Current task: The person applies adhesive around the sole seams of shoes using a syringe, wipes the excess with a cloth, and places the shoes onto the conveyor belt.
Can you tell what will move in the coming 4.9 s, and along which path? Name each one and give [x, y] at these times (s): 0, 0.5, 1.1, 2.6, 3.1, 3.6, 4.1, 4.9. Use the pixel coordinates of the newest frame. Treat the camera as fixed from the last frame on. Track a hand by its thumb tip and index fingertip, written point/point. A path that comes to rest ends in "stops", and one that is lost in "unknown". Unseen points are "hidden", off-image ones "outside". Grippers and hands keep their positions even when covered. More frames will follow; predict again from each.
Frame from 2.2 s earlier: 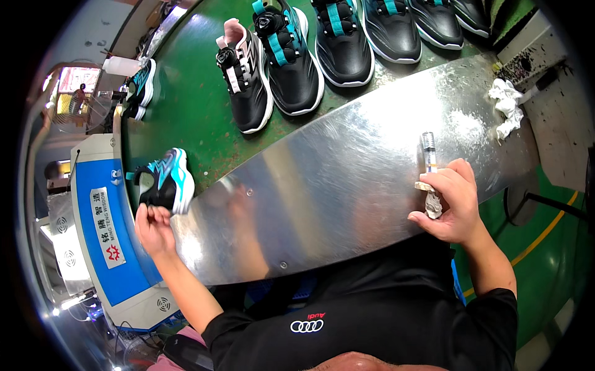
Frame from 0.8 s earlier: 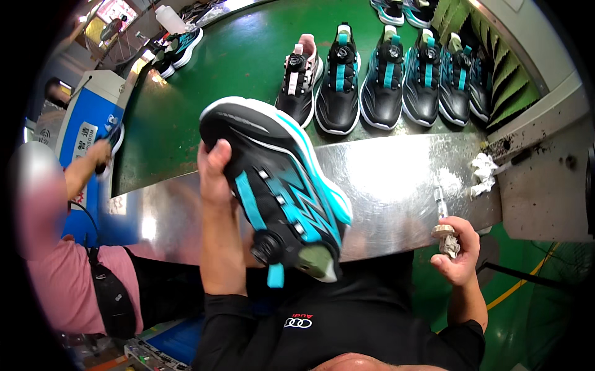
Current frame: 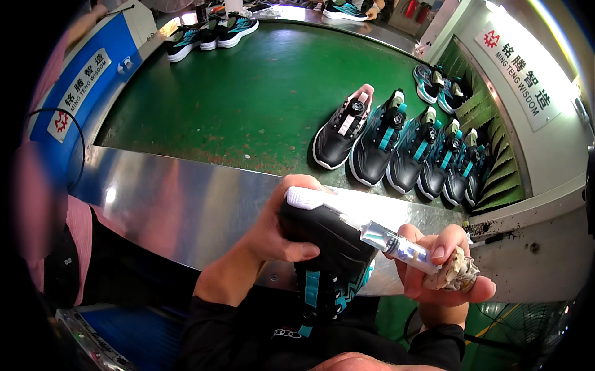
black and teal sneaker: [325, 250] [326, 252] [319, 249] [300, 221] [289, 226] [278, 230] [238, 235] [270, 254]
cloth-wrapped glue syringe: [411, 253] [406, 254] [404, 255] [380, 274] [378, 293] [373, 289] [361, 276] [352, 290]
left hand: [315, 255]/[315, 185] [317, 260]/[317, 190] [307, 254]/[307, 183] [257, 159]/[290, 152] [249, 149]/[277, 147] [247, 155]/[269, 160] [175, 226]/[188, 214] [251, 330]/[257, 295]
right hand: [500, 285]/[436, 259] [498, 290]/[427, 260] [487, 305]/[421, 265] [417, 315]/[384, 283] [411, 336]/[387, 302] [395, 330]/[379, 299] [367, 319]/[366, 287] [361, 342]/[357, 302]

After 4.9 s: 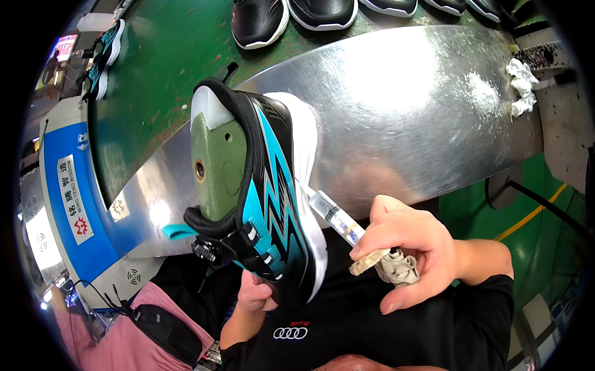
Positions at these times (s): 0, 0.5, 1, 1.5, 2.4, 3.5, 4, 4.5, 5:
black and teal sneaker: [260, 190] [278, 192] [318, 175] [327, 163] [319, 141] [259, 166] [235, 11] stops
cloth-wrapped glue syringe: [348, 227] [403, 289] [468, 301] [459, 282] [440, 273] [453, 115] [444, 118] stops
left hand: [268, 292]/[272, 242] [317, 281]/[339, 248] [373, 235]/[390, 210] [387, 211]/[411, 184] [369, 203]/[425, 182] [250, 268]/[261, 215] [216, 40]/[229, 44] [402, 300]/[430, 296] [379, 350]/outside
right hand: [375, 312]/[354, 253] [423, 368]/[408, 320] outside/[461, 337] [421, 345]/[440, 320] [414, 300]/[420, 300] [430, 164]/[447, 126] [425, 166]/[438, 129] stops

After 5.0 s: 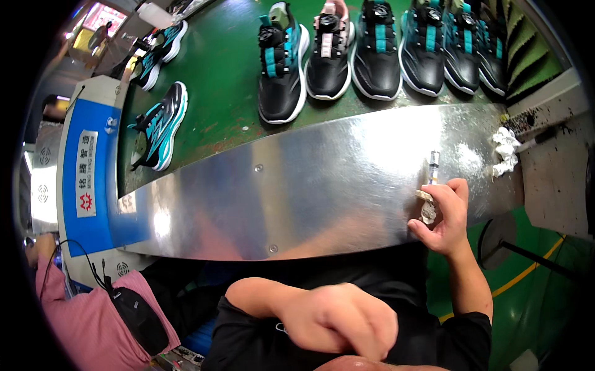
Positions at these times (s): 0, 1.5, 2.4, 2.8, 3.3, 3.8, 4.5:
black and teal sneaker: [161, 128] [161, 128] [161, 128] [161, 128] [161, 128] [161, 128] [173, 116]
cloth-wrapped glue syringe: [431, 183] [455, 194] [481, 190] [470, 189] [454, 211] [429, 191] [422, 190]
left hand: [357, 347]/[363, 370] [361, 175]/[364, 182] [357, 193]/[361, 189] [353, 190]/[359, 190] [338, 171]/[342, 176] [195, 172]/[198, 169] [143, 161]/[149, 163]
right hand: [411, 221]/[424, 190] [462, 218]/[451, 204] [479, 217]/[480, 212] [467, 215]/[468, 205] [447, 228]/[443, 217] [404, 222]/[418, 187] [402, 224]/[414, 193]

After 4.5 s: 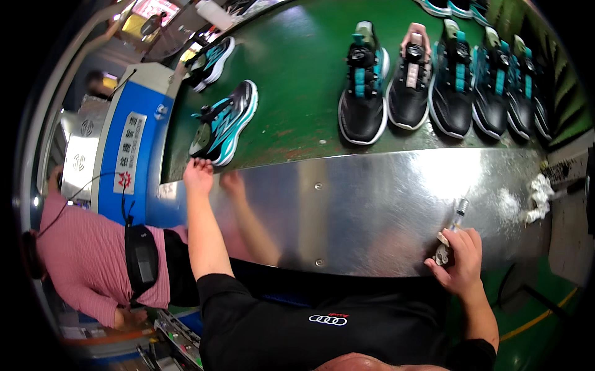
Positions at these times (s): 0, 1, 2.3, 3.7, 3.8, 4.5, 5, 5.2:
black and teal sneaker: [225, 123] [335, 211] [263, 242] [261, 239] [259, 238] [269, 207] [304, 207] [312, 210]
cloth-wrapped glue syringe: [452, 229] [474, 237] [418, 267] [350, 252] [353, 251] [387, 246] [399, 274] [403, 287]
left hand: [188, 158]/[194, 162] [247, 196]/[253, 203] [283, 218]/[290, 153] [280, 233]/[278, 160] [276, 230]/[278, 158] [258, 184]/[288, 149] [247, 164]/[286, 143] [248, 158]/[284, 141]
right hand: [428, 259]/[444, 232] [446, 268]/[467, 240] outside/[428, 290] [433, 369]/[372, 279] [434, 365]/[376, 277] [432, 328]/[397, 260] [424, 343]/[403, 291] [425, 352]/[405, 304]

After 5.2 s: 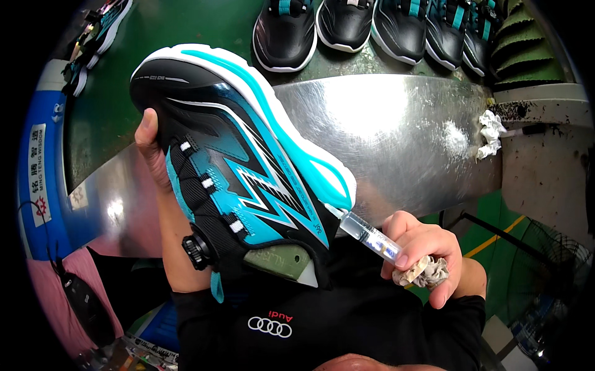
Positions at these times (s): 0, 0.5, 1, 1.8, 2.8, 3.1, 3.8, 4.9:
black and teal sneaker: [242, 167] [244, 174] [220, 192] [221, 210] [270, 206] [300, 202] [340, 190] [324, 174]
cloth-wrapped glue syringe: [383, 245] [385, 243] [370, 223] [346, 229] [389, 298] [426, 311] [431, 287] [447, 291]
left hand: [138, 113]/[185, 79] [149, 100]/[188, 70] [136, 160]/[165, 142] [186, 275]/[183, 244] [291, 299]/[313, 260] [338, 278]/[362, 249] [377, 231]/[394, 215] [379, 236]/[402, 214]
right hand: [433, 314]/[393, 266] [428, 302]/[396, 261] [400, 286]/[381, 240] [363, 299]/[351, 250] [409, 366]/[397, 328] outside/[429, 340] [407, 330]/[420, 313] [405, 326]/[428, 315]

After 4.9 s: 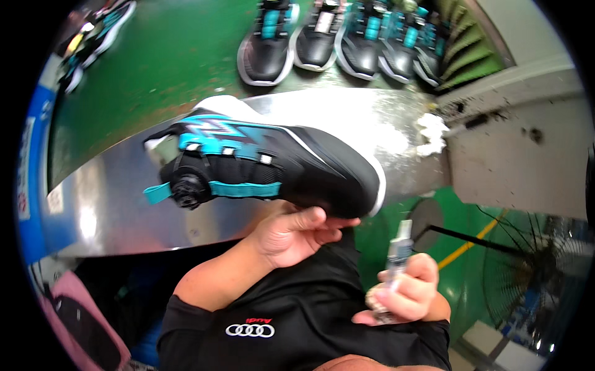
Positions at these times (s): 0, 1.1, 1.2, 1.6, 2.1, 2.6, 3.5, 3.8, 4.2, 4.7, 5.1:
black and teal sneaker: [265, 162] [202, 178] [204, 181] [219, 178] [223, 184] [217, 186] [221, 185] [208, 191] [203, 200] [208, 204] [209, 208]
cloth-wrapped glue syringe: [394, 269] [365, 169] [351, 156] [322, 129] [302, 128] [290, 129] [290, 131] [322, 133] [403, 176] [365, 225] hidden
left hand: [315, 214]/[336, 196] [136, 122]/[154, 112] [136, 123]/[152, 114] [143, 131]/[162, 117] [153, 123]/[173, 116] [146, 126]/[169, 117] [153, 122]/[175, 114] [148, 127]/[167, 119] [136, 131]/[155, 124] [135, 134]/[154, 124] [132, 137]/[151, 126]
right hand: [357, 308]/[377, 293] [355, 224]/[362, 171] [336, 215]/[351, 152] [300, 177]/[334, 115] [289, 170]/[305, 113] [280, 173]/[287, 112] [279, 175]/[283, 113] [328, 171]/[315, 115] [398, 199]/[407, 168] [422, 292]/[376, 234] unknown

